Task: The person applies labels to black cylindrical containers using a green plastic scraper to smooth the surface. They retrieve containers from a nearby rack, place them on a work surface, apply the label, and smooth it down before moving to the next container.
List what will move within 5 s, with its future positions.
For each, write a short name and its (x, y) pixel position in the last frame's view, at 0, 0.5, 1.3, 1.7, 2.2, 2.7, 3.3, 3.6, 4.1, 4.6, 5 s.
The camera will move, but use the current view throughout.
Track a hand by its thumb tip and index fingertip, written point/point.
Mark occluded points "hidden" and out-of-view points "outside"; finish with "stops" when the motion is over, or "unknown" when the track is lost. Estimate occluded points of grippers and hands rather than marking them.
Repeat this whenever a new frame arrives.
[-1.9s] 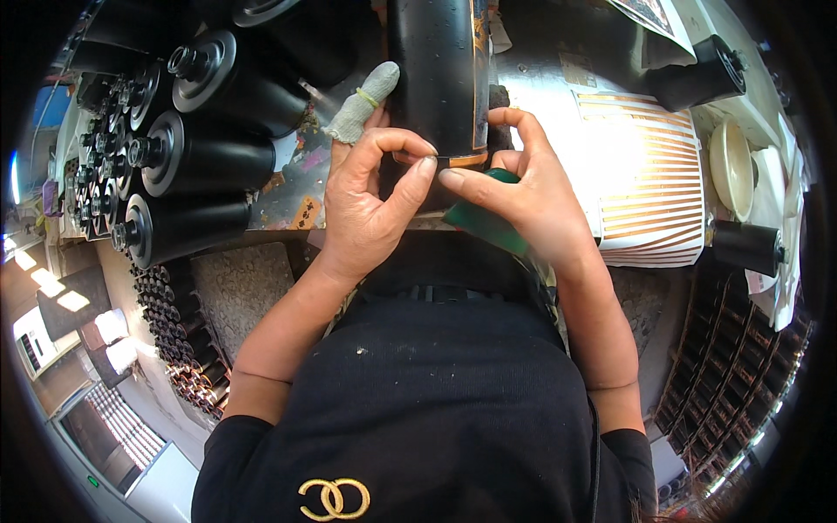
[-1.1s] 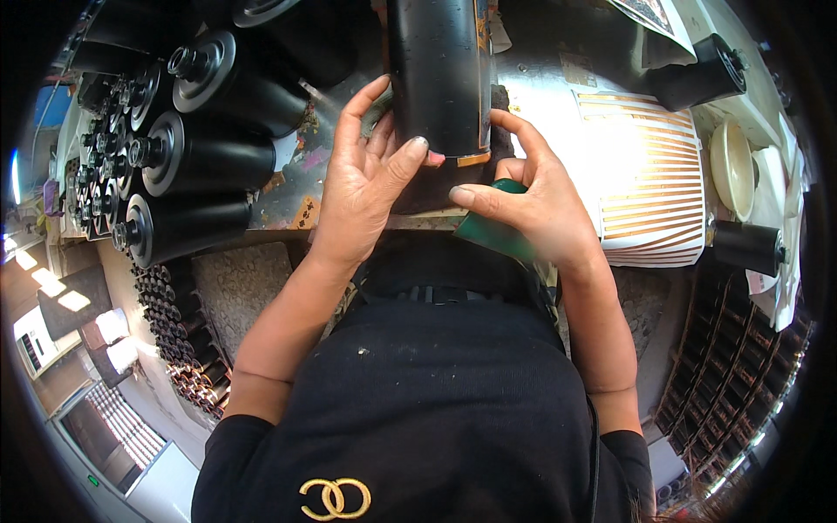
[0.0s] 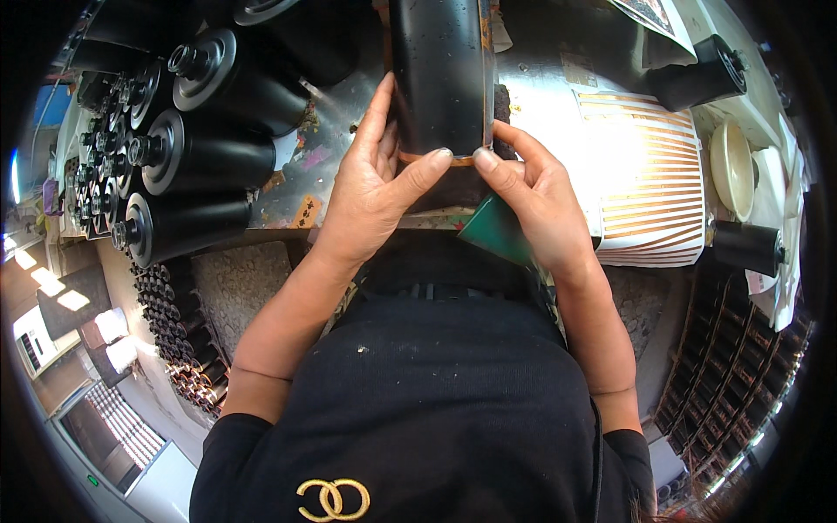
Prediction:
green plastic scraper: (496, 229) (481, 233) (488, 230) (479, 233) (500, 227) (508, 228) (512, 221) (520, 218) (494, 185) (505, 151) (490, 7)
left hand: (451, 155)/(395, 81) (445, 149)/(394, 82) (462, 164)/(401, 80) (451, 152)/(396, 83) (441, 213)/(432, 154) (455, 204)/(506, 172) (431, 206)/(474, 175) (442, 170)/(446, 106) (445, 160)/(382, 57) (439, 172)/(399, 75) (460, 164)/(406, 63)
right hand: (479, 158)/(487, 133) (463, 164)/(482, 135) (483, 149)/(482, 134) (470, 160)/(482, 138) (507, 141)/(481, 135) (528, 129)/(479, 134) (528, 122)/(473, 139) (530, 123)/(468, 141) (486, 181)/(504, 148) (510, 159)/(515, 116) (525, 25)/(523, 4)

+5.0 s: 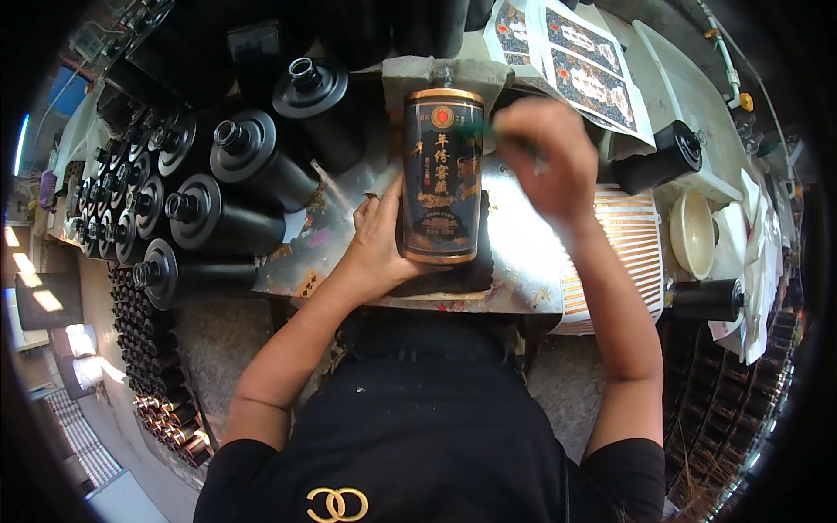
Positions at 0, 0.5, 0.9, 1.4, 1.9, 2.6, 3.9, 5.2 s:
black bottle with gold bands and label: (442, 173) (437, 176) (437, 177) (436, 176) (439, 176) (439, 177) (468, 190) (594, 384)
green plastic scraper: (481, 133) (470, 121) (516, 92) (460, 136) (447, 251) hidden (517, 150) (588, 388)
left hand: (444, 257)/(406, 167) (428, 269)/(407, 176) (424, 268)/(406, 176) (436, 264)/(402, 167) (428, 258)/(394, 173) (459, 261)/(400, 176) (345, 105)/(392, 149) (650, 253)/(656, 230)
right hand: (506, 148)/(507, 134) (501, 142)/(495, 127) (493, 118)/(492, 104) (490, 151)/(484, 140) (478, 231)/(463, 224) (458, 129)/(441, 116) (503, 90)/(485, 86) (602, 387)/(606, 390)

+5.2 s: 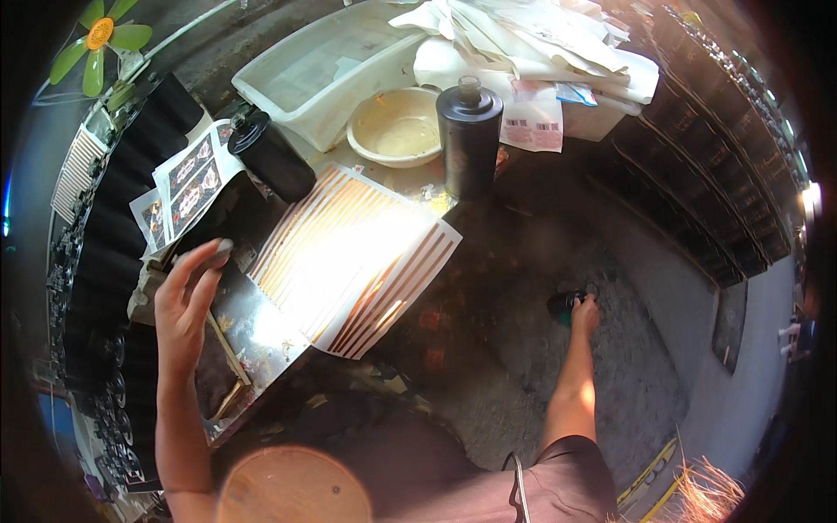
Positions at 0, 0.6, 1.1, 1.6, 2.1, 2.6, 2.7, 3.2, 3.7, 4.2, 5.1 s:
green plastic scraper: (565, 315) (565, 324) (485, 317) (216, 347) (218, 365) (229, 348) (227, 343) (103, 452) (155, 368) (224, 352) (280, 224)
black cylindrical bottle: (469, 141) (477, 143) (190, 244) (163, 318) (167, 323) (170, 318) (170, 321) (151, 336) (151, 336) (176, 335) (180, 339)
left hand: (211, 273)/(217, 247) (474, 98)/(467, 93) (161, 184)/(158, 180) (122, 286)/(114, 276) (160, 318)/(126, 307) stops
right hand: (576, 300)/(585, 297) (579, 304)/(587, 301) (475, 266)/(465, 252) (177, 334)/(183, 294) (183, 345)/(192, 313) (191, 329)/(199, 309) (188, 318)/(193, 297) unknown

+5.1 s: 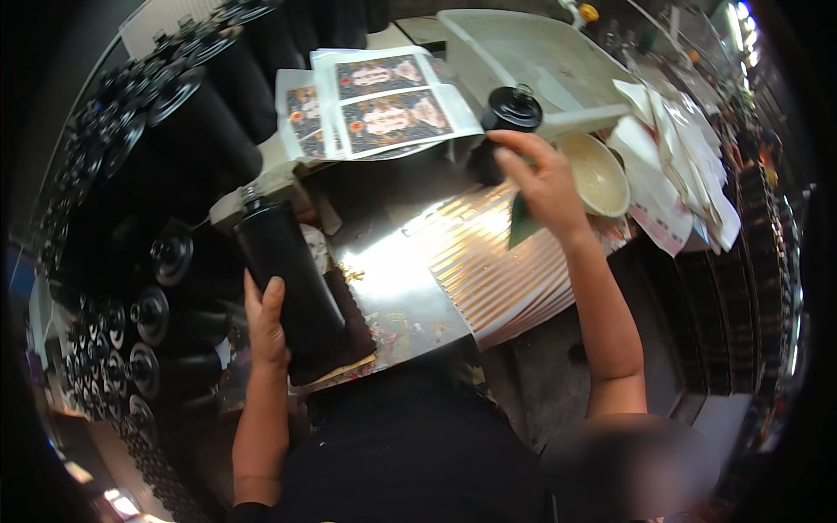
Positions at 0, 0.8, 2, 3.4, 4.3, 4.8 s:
green plastic scraper: (522, 220) (459, 198) (532, 43) (364, 334) (366, 291) (342, 335)
black cylindrical bottle: (289, 277) (287, 278) (287, 283) (273, 292) (255, 290) (255, 290)
black and gold label decal: (394, 120) (392, 130) (394, 135) (290, 259) (313, 279) (307, 285)
left hand: (277, 279)/(267, 252) (280, 281)/(274, 252) (274, 294)/(267, 263) (256, 266)/(270, 242) (274, 290)/(272, 287) (270, 272)/(240, 232)
right hand: (509, 155)/(501, 135) (437, 149)/(439, 163) (480, 25)/(486, 41) (282, 291)/(272, 276) (308, 245)/(322, 252) (295, 274)/(300, 263)

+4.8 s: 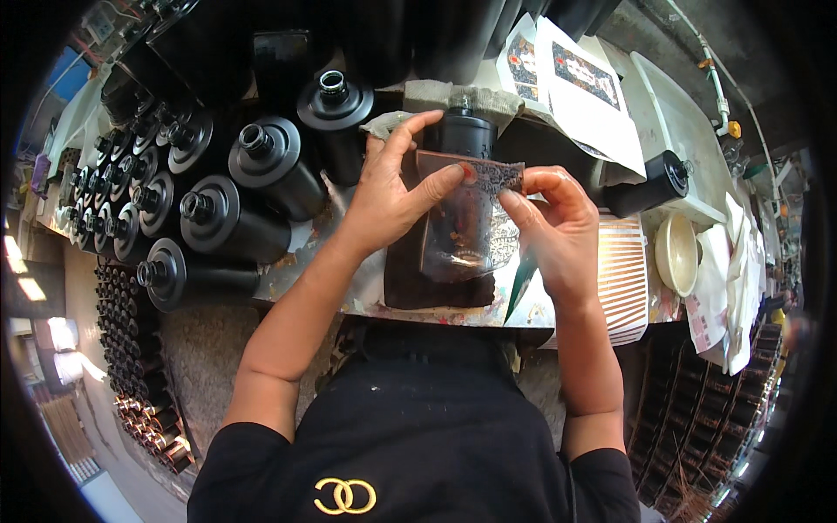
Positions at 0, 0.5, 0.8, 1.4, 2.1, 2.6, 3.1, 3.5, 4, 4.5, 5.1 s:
green plastic scraper: (522, 278) (549, 307) (562, 311) (562, 307) (527, 284) (540, 263) (520, 210) (536, 305) (515, 299) (516, 301) (507, 249)
black and gold label decal: (467, 212) (490, 232) (502, 256) (498, 242) (453, 192) (454, 212) (452, 197) (457, 194) (452, 191) (451, 200) (452, 205)
left hand: (462, 180)/(433, 122) (366, 157)/(434, 171) (464, 183)/(451, 154) (447, 231)/(469, 235) (430, 213)/(424, 209) (422, 175)/(409, 182) (428, 143)/(425, 147) (444, 221)/(424, 179) (447, 238)/(433, 190) (444, 254)/(436, 194) (434, 154)/(449, 150)
right hand: (506, 199)/(513, 192) (530, 219)/(527, 170) (551, 229)/(533, 175) (537, 222)/(523, 162) (492, 208)/(490, 199) (513, 181)/(495, 186) (504, 143)/(501, 150) (491, 239)/(491, 247) (475, 235)/(458, 233) (471, 252)/(463, 225) (486, 167)/(467, 189)

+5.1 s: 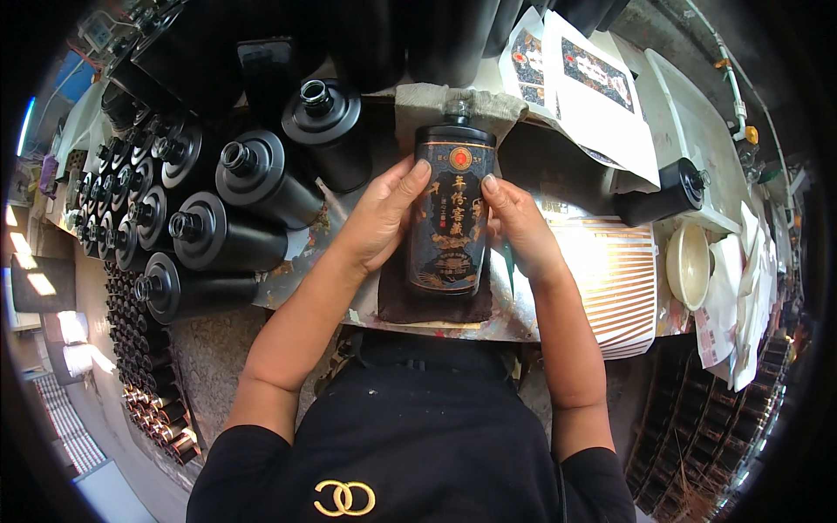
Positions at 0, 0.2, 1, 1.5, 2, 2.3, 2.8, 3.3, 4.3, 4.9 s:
green plastic scraper: (506, 264) (510, 263) (508, 265) (525, 298) (516, 305) (513, 303) (513, 310) (517, 293) (506, 277) (517, 259)
left hand: (427, 164)/(446, 158) (432, 164)/(448, 158) (428, 160)/(451, 164) (413, 191)/(421, 171) (431, 251)/(423, 201) (426, 254)/(418, 202) (425, 255)/(421, 204) (421, 227)/(430, 202) (427, 224)/(436, 203) (424, 227)/(425, 193)
right hand: (485, 177)/(466, 198) (486, 184)/(467, 205) (490, 181)/(468, 196) (489, 214)/(479, 250) (472, 246)/(460, 243) (471, 251)/(458, 249) (471, 254)/(457, 253) (489, 215)/(466, 235) (479, 202)/(472, 238) (525, 183)/(490, 217)

